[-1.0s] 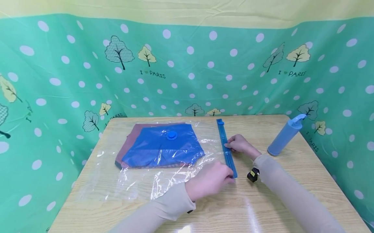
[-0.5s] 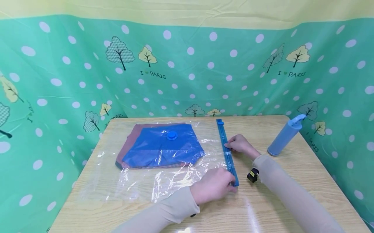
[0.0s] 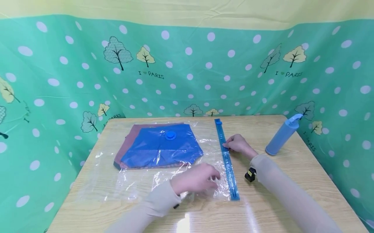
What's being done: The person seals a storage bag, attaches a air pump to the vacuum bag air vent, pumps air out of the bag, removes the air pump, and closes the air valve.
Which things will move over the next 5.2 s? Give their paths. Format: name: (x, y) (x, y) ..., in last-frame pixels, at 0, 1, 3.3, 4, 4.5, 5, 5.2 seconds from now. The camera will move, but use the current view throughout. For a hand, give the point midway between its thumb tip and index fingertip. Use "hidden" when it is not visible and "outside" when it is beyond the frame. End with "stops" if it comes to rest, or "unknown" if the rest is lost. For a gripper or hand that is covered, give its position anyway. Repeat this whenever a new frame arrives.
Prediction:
clear vacuum storage bag with folded clothes: (162, 157) (163, 157) (170, 155) (171, 155) (172, 154) (174, 154) (175, 153)
round blue valve cap: (170, 135) (170, 135) (170, 135) (170, 135) (181, 132) stops
left hand: (217, 184) (95, 149) (100, 152) (100, 153) (100, 155) (102, 154) (104, 154)
right hand: (224, 146) (225, 148) (232, 148) (232, 149) (234, 150) stops

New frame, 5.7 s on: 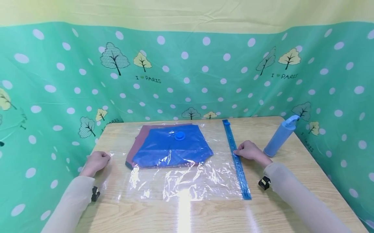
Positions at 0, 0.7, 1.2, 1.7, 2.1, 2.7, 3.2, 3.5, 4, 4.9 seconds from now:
clear vacuum storage bag with folded clothes: (174, 157) (179, 156) (183, 156) (186, 155) stops
round blue valve cap: (180, 135) (184, 134) (188, 134) (191, 133) stops
left hand: (103, 159) (108, 158) (112, 157) (115, 157) (117, 158) (121, 156) stops
right hand: (235, 155) (241, 153) (244, 153) (247, 153) (249, 152) (250, 152) (251, 152) (251, 150) (245, 142) (207, 135)

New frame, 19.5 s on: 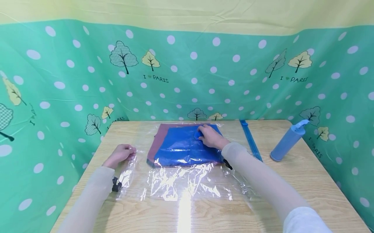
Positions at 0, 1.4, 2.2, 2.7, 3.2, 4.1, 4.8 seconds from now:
round blue valve cap: (200, 134) (211, 135) (225, 142) (232, 147) (240, 151) (266, 165) (280, 172)
right hand: (196, 135) (205, 136) (221, 142) (228, 146) (236, 151) (264, 164) (278, 172)

